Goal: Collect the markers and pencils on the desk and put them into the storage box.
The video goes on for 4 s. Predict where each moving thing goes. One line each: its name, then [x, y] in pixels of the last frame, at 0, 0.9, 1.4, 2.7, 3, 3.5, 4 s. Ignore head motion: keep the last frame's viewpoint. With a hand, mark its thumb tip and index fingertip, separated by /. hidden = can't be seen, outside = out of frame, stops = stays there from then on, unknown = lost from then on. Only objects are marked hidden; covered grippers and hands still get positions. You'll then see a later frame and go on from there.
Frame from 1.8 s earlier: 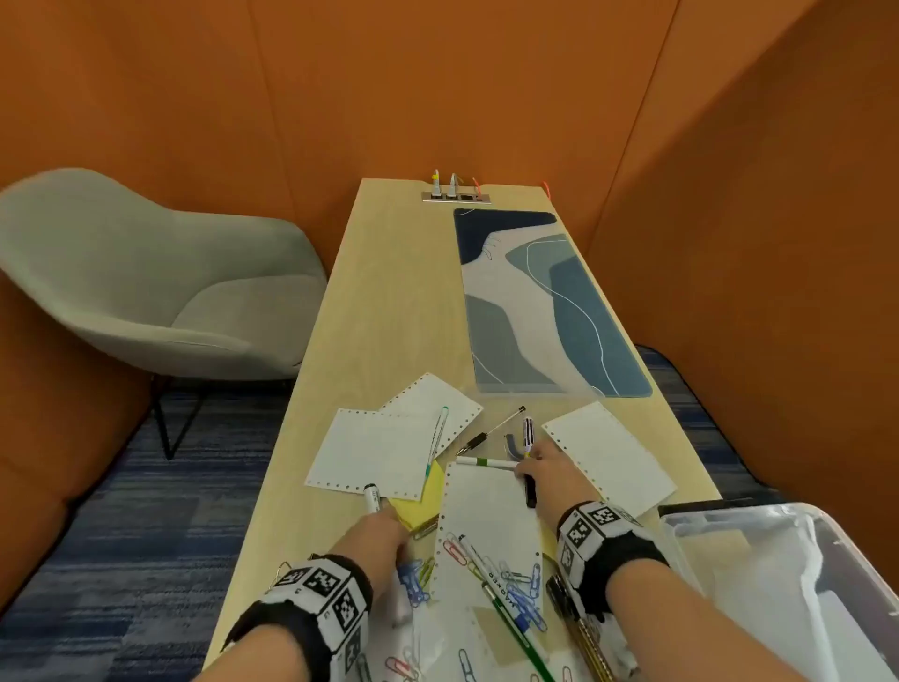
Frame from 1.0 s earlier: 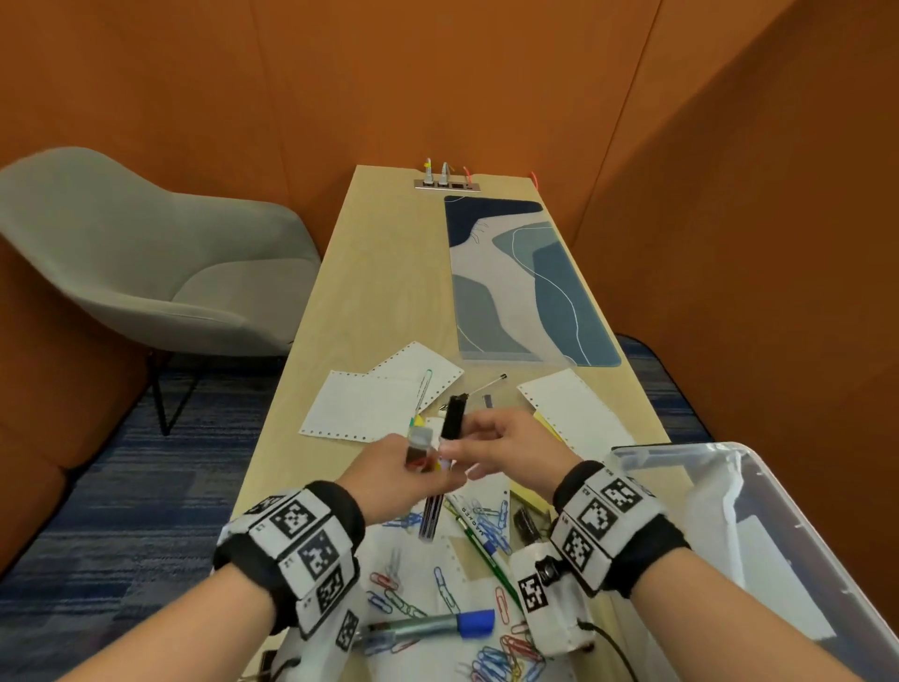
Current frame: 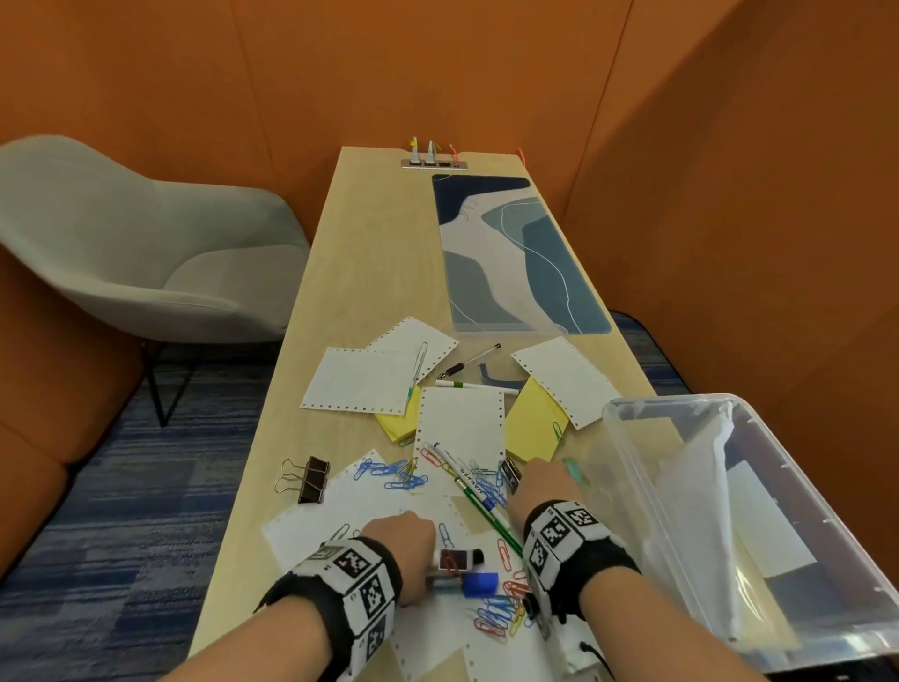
black-capped marker: [457, 558] [544, 364] [600, 337] [569, 300] [585, 317] [643, 298] [838, 326]
white marker: [447, 560] [488, 476] [565, 435] [567, 398] [576, 379] [670, 326] [879, 315]
blue-capped marker: [449, 584] [551, 430] [627, 396] [592, 298] [600, 325] [679, 289] [895, 316]
gold markers with black caps: [513, 478] [580, 424] [659, 390] [623, 293] [647, 293] [747, 257] outside
left hand: [419, 585]/[419, 564] [566, 404]/[578, 400] [661, 403]/[637, 398] [589, 313]/[577, 325] [517, 346]/[506, 375] [615, 337]/[649, 366] [830, 376]/[844, 380]
right hand: [521, 484]/[529, 481] [491, 376]/[504, 361] [574, 343]/[591, 332] [550, 285]/[553, 299] [582, 275]/[585, 288] [632, 276]/[659, 255] [804, 293]/[831, 275]

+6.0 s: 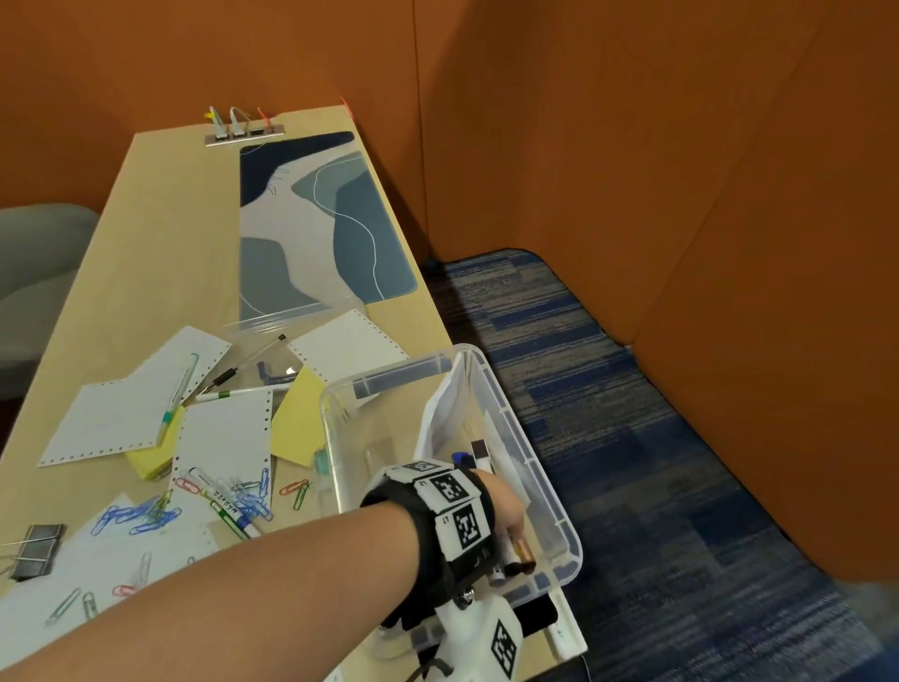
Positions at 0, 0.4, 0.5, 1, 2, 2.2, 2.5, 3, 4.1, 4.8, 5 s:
green pencil: [225, 516] [225, 516] [225, 516] [225, 516] [216, 549] [217, 537] [158, 473] [100, 367] [199, 353] [176, 313] [178, 302]
white pen with green band: [232, 394] [232, 394] [232, 394] [234, 395] [238, 398] [239, 405] [217, 287] [142, 326] [211, 365] [184, 322] [189, 286]
white pen with blue band: [225, 503] [225, 503] [225, 503] [225, 503] [234, 534] [240, 527] [195, 458] [103, 419] [157, 390] [96, 368] [75, 360]
white and teal pen: [178, 394] [178, 394] [178, 394] [178, 394] [178, 394] [178, 394] [178, 394] [178, 394] [165, 381] [162, 383] [178, 385]
clear pen with black grip: [242, 366] [242, 366] [242, 366] [242, 366] [242, 366] [242, 366] [242, 366] hidden [224, 355] [194, 319] [191, 320]

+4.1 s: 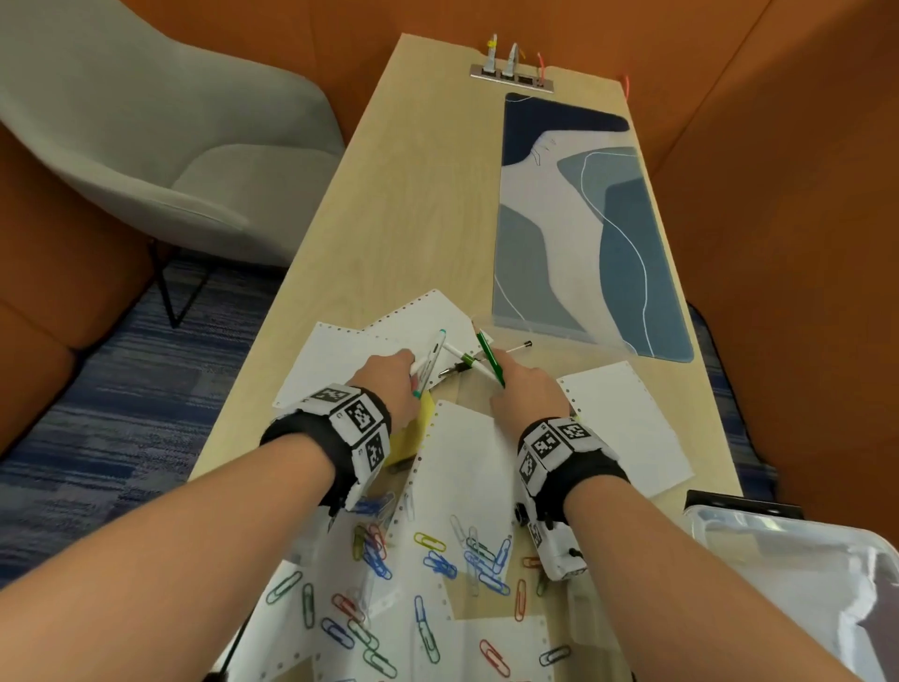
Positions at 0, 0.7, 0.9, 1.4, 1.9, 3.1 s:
green pencil: [490, 357] [503, 310] [516, 303] [593, 345] [883, 528] outside
white pen with green band: [475, 363] [480, 310] [511, 276] [574, 301] [722, 342] outside
white pen with blue band: [417, 368] [404, 336] [399, 324] [384, 289] [530, 311] outside
white and teal pen: [430, 363] [413, 355] [433, 369] [479, 309] [645, 398] outside
clear pen with black grip: [487, 356] [487, 309] [499, 317] [540, 343] [651, 445] outside
left hand: [411, 388]/[409, 384] [402, 380]/[387, 363] [417, 390]/[399, 396] [454, 305]/[441, 320] [737, 332]/[692, 369] outside
right hand: [511, 389]/[487, 351] [492, 328]/[503, 325] [506, 307]/[508, 317] [547, 306]/[527, 311] [672, 364]/[615, 375] outside

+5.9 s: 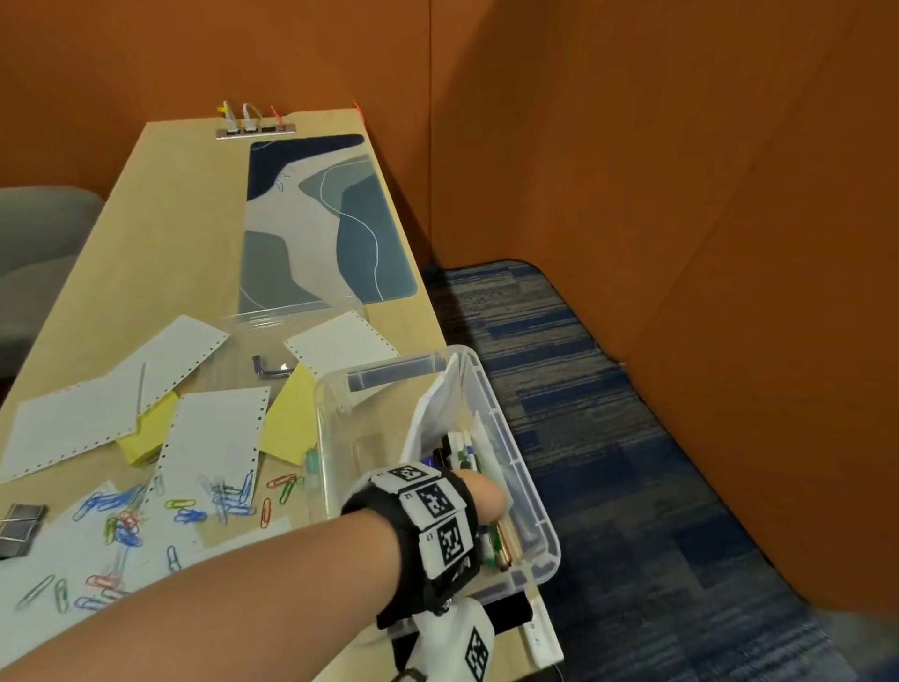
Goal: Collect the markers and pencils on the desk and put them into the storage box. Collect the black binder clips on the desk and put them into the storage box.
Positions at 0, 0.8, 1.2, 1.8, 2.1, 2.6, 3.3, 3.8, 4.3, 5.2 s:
black binder clip: hidden hidden hidden hidden outside [74, 521] [169, 443] [226, 388] [253, 360] [308, 319]
black binder clip: hidden hidden hidden outside outside outside [42, 640] [121, 509] [183, 307] [249, 303]

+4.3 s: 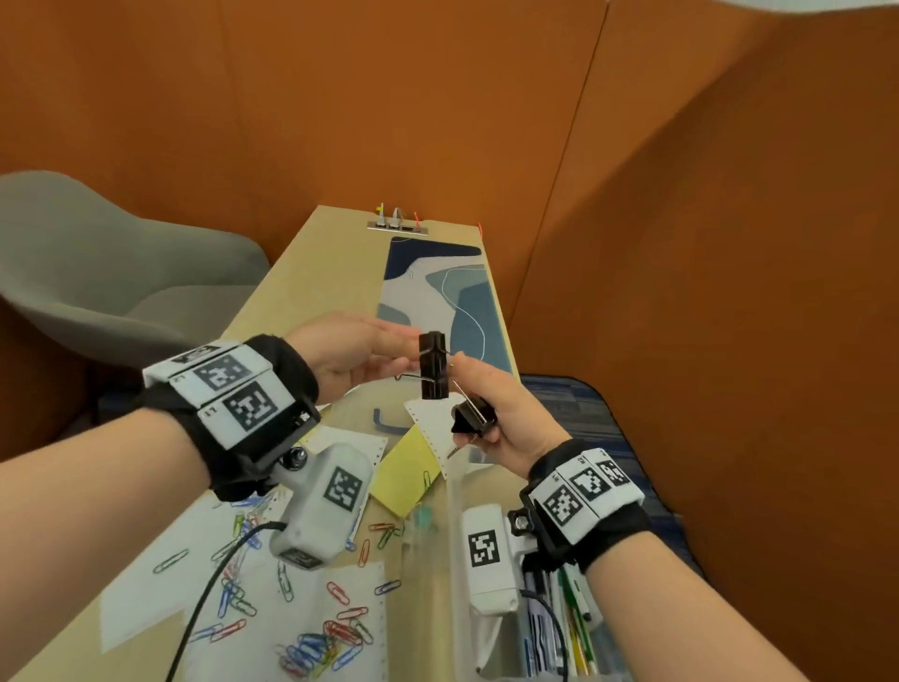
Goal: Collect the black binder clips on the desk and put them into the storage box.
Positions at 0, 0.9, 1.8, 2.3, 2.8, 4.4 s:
black binder clip: [473, 416] [507, 396] [550, 412] [546, 392] [533, 398] [541, 414]
black binder clip: [433, 366] [464, 373] [517, 352] [498, 354] [518, 383] [514, 419]
left hand: [419, 351]/[430, 338] [456, 368]/[461, 388] [512, 331]/[501, 365] [468, 353]/[491, 360] [516, 343]/[520, 379] [517, 383]/[505, 412]
right hand: [451, 349]/[424, 369] [476, 350]/[473, 338] [520, 344]/[492, 362] [534, 345]/[517, 355] [524, 346]/[520, 348] [518, 406]/[510, 398]

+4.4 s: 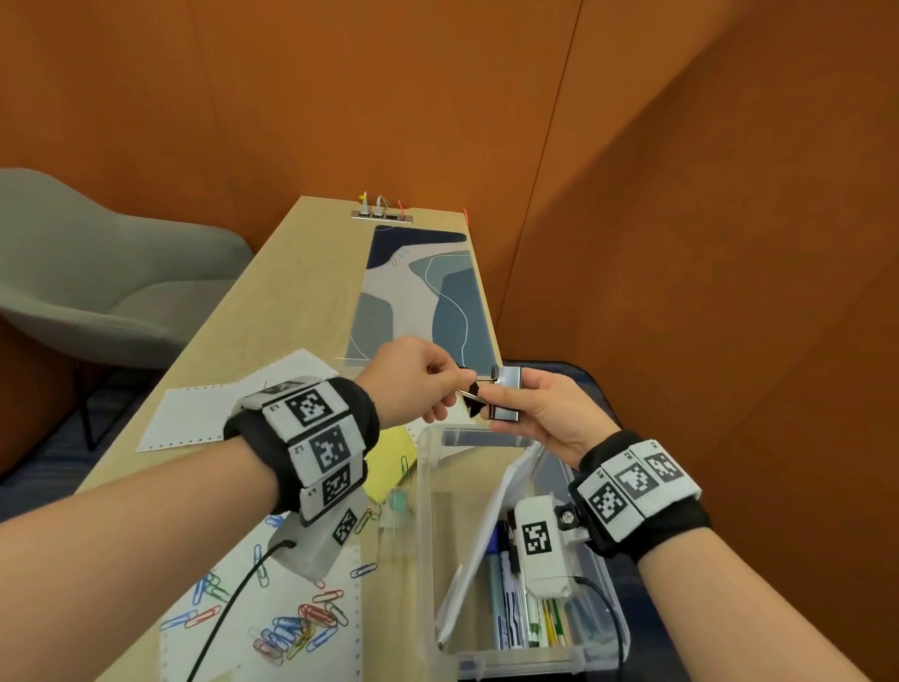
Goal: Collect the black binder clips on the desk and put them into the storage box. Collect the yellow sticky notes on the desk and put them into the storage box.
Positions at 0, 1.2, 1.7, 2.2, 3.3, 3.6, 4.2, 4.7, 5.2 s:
black binder clip: [504, 394] hidden hidden [465, 569] hidden hidden hidden hidden hidden
black binder clip: [473, 399] hidden hidden [464, 572] hidden hidden hidden hidden hidden
yellow sticky note pad: hidden [260, 439] [260, 439] [260, 439] [260, 439] [259, 445] [257, 474] [281, 434] [311, 297]
yellow sticky note pad: [389, 461] [389, 461] [389, 461] [389, 461] [369, 431] [366, 427] [346, 427] [370, 397] [365, 368]
white perforated paper sheet: hidden [304, 462] [304, 462] [304, 462] [304, 462] [304, 462] [308, 504] [312, 508] [320, 538]

